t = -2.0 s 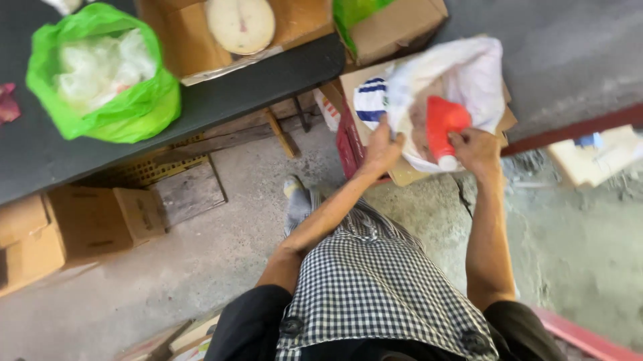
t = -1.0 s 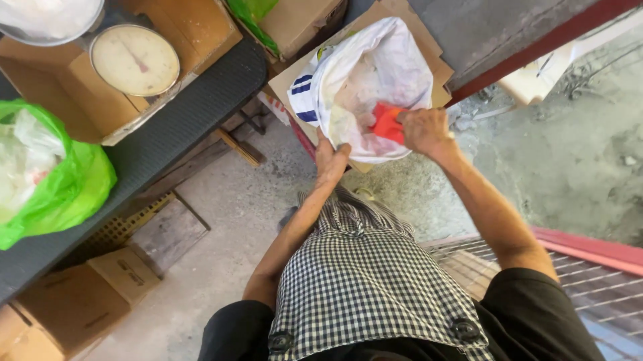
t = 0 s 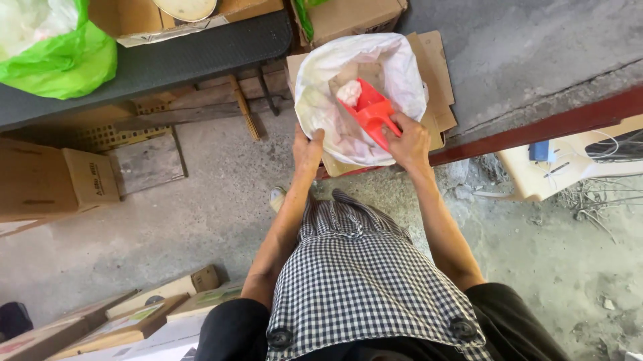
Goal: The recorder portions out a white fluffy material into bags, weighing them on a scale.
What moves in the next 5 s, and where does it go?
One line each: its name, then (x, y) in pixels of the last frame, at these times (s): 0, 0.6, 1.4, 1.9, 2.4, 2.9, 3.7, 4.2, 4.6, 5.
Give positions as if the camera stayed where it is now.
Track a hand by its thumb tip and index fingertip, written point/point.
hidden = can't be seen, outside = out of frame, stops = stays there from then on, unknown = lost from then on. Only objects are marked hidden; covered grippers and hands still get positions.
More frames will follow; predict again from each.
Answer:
red plastic scoop: (372, 112) (371, 124) (392, 114) (386, 111) (301, 76) outside outside outside outside outside
left hand: (320, 131)/(308, 118) (338, 132)/(339, 116) (335, 139)/(292, 121) (329, 154)/(338, 134) (241, 156)/(233, 139) (163, 106)/(153, 91) outside outside outside outside
right hand: (384, 128)/(389, 122) (388, 142)/(394, 137) (406, 133)/(416, 131) (400, 126)/(411, 126) (318, 93)/(328, 76) outside outside outside outside outside

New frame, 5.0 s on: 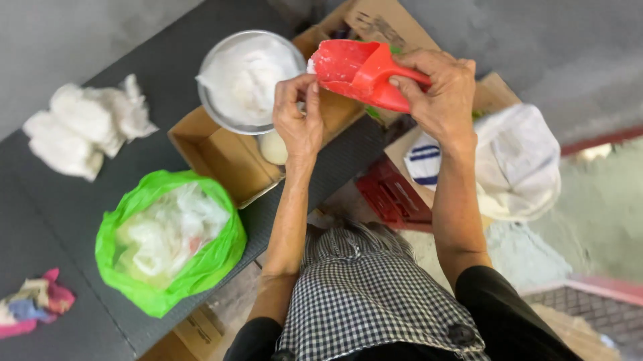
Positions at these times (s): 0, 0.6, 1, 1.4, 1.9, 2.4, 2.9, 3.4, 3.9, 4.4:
red plastic scoop: (362, 73) (524, 166) (534, 166) stops
clear plastic bag of white material: (249, 82) (249, 82) (249, 82) (249, 82) (249, 82) (249, 82) (249, 82) (275, 79) (270, 79) (268, 79)
left hand: (313, 83)/(309, 79) (502, 148)/(496, 153) (544, 141)/(535, 121) (572, 130)/(566, 105) (536, 129)/(539, 126) (512, 147)/(528, 117) (297, 119)/(283, 104) (241, 82)/(214, 77) (220, 65)/(216, 65) (196, 53)/(192, 53)
right hand: (394, 80)/(399, 63) (546, 163)/(550, 154) (556, 152)/(530, 139) (580, 116)/(549, 105) (588, 147)/(556, 137) (559, 91)/(557, 81) (367, 75)/(363, 68) (308, 67)/(312, 60) (288, 36)/(292, 27) (287, 23)/(285, 19)

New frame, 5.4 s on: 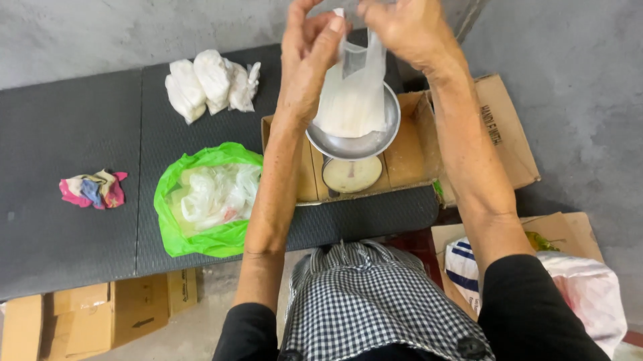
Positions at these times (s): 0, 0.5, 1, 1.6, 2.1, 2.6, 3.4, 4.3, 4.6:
clear plastic bag of white material: (352, 100) (353, 100) (356, 134) (361, 125) (360, 130) (357, 133) (390, 108) (355, 135) (353, 131)
left hand: (336, 26)/outside (360, 101)/(308, 30) (377, 133)/(356, 87) (364, 125)/(364, 114) (362, 120)/(358, 113) (363, 121)/(360, 112) (371, 102)/(376, 96) (342, 116)/(350, 110) (336, 105)/(342, 106)
right hand: (365, 8)/outside (365, 29)/(360, 15) (334, 68)/(308, 61) (412, 33)/(418, 16) (428, 104)/(424, 90) (386, 122)/(387, 114) (350, 136)/(343, 147) (354, 113)/(355, 119) (347, 124)/(348, 112)

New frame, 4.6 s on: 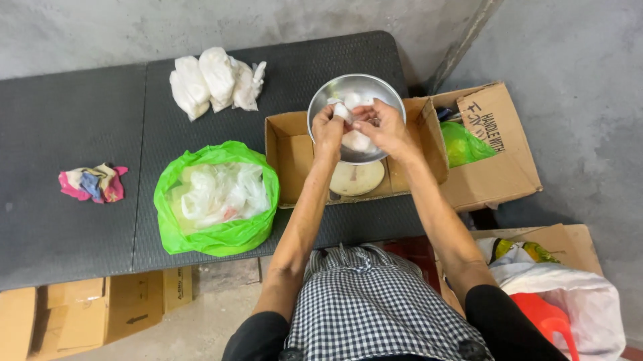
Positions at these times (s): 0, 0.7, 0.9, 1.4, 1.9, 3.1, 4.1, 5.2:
clear plastic bag of white material: (357, 132) (362, 115) (366, 118) (363, 129) (360, 130) (367, 135) (366, 138) (345, 90)
left hand: (341, 105)/(347, 107) (354, 112)/(357, 106) (355, 111)/(356, 107) (351, 114)/(354, 114) (352, 121)/(350, 117) (353, 121)/(348, 117) (346, 126)/(342, 119) (306, 116)/(293, 90)
right hand: (353, 126)/(354, 114) (367, 106)/(369, 103) (365, 106)/(363, 101) (365, 111)/(367, 106) (358, 118)/(360, 112) (359, 136)/(361, 102) (357, 138)/(356, 103) (346, 75)/(350, 75)

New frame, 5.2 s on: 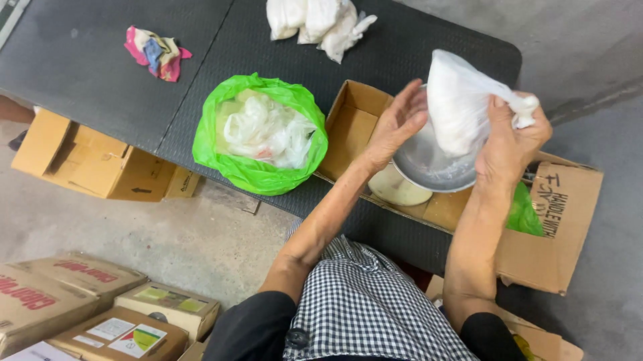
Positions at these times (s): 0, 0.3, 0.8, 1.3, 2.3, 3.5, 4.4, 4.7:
clear plastic bag of white material: (462, 105) (391, 86) (283, 46) outside (297, 7) stops
empty clear plastic bag: hidden hidden hidden hidden hidden (248, 113) (266, 107) (263, 109)
left hand: (425, 116)/(420, 81) (371, 89)/(379, 72) (279, 37)/(275, 33) outside (260, 17)/(252, 31) (262, 168)/(268, 163) (249, 132)/(253, 112) (242, 106)/(237, 102)
right hand: (490, 98)/(494, 99) (418, 71)/(423, 69) (288, 51)/(292, 42) outside (298, 45)/(297, 38) (263, 135)/(261, 116) (288, 153)/(291, 150) (278, 145)/(284, 142)

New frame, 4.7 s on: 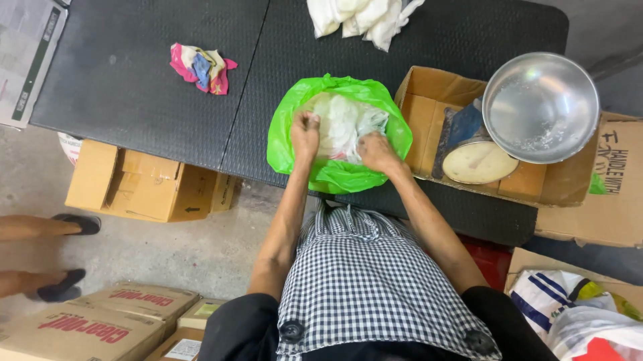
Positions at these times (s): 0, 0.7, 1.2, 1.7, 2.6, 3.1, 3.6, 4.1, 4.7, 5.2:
empty clear plastic bag: (339, 120) (342, 118) (339, 118) (336, 99) (357, 121) (344, 118) (355, 124) (347, 122) (356, 123) (355, 127)
left hand: (319, 120)/(313, 117) (295, 110)/(295, 110) (314, 124)/(304, 100) (306, 94)/(304, 82) (329, 133)/(329, 125) (299, 88)/(308, 90) (322, 125)/(319, 121) (304, 105)/(301, 93) (312, 105)/(308, 94) (337, 133)/(306, 103)
right hand: (358, 153)/(361, 149) (389, 117)/(392, 114) (374, 125)/(372, 118) (373, 114)/(377, 108) (405, 94)/(400, 87) (379, 141)/(383, 136) (410, 106)/(403, 102) (383, 141)/(377, 132) (403, 119)/(407, 122) (375, 128)/(370, 131)

